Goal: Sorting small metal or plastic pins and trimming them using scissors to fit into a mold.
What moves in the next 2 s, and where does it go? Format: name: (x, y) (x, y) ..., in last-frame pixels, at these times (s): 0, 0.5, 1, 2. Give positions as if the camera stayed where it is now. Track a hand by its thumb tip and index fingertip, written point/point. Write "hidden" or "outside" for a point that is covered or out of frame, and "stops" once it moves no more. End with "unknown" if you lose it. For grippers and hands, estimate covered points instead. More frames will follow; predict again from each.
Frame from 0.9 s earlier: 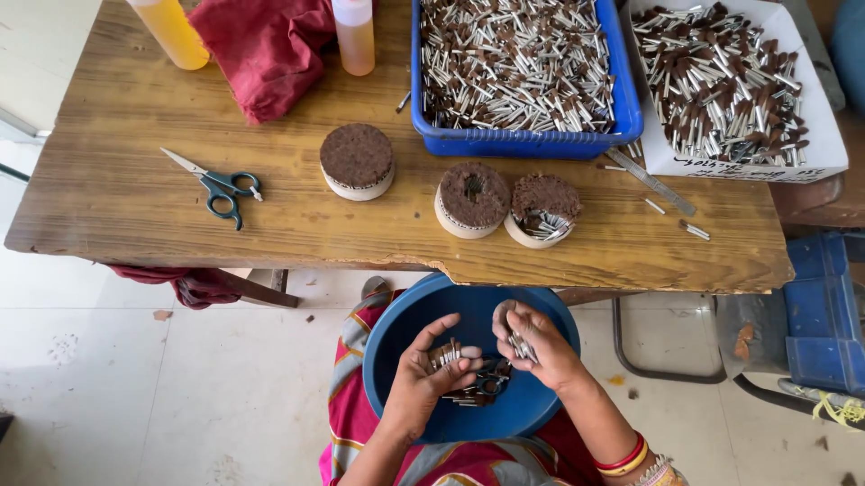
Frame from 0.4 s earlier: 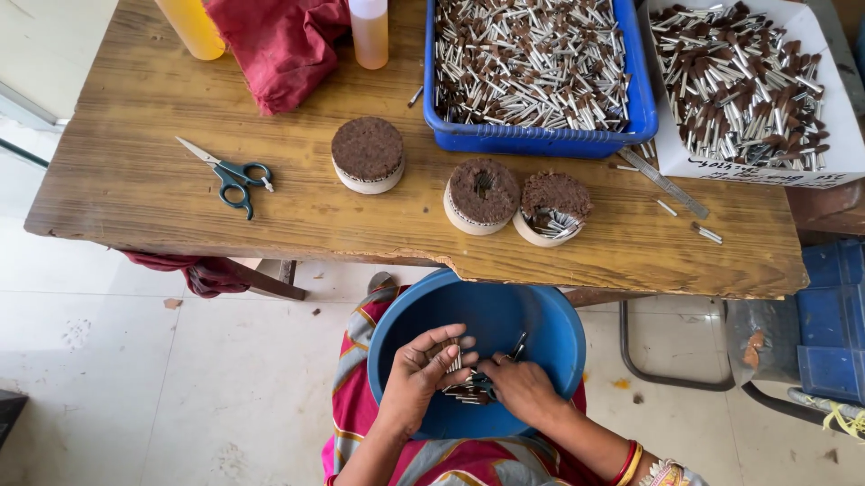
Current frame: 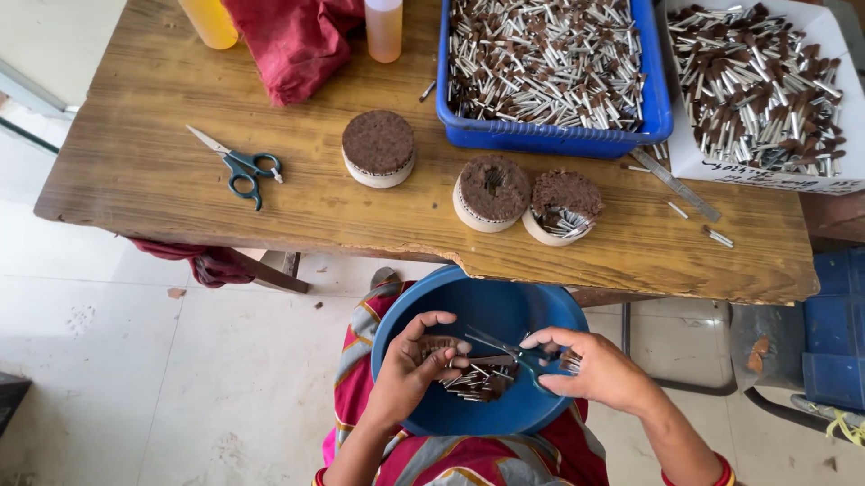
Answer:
dark green-handled scissors: (515, 356) (510, 359) (512, 363) (509, 376)
bunch of brown-tipped metal pins: (439, 352) (451, 359) (452, 358) (471, 351)
left hand: (451, 349)/(453, 320) (467, 367)/(472, 315) (469, 366)/(473, 313) (483, 359)/(472, 299)
right hand: (541, 383)/(525, 346) (536, 386)/(509, 350) (539, 388)/(515, 356) (501, 322)/(497, 332)

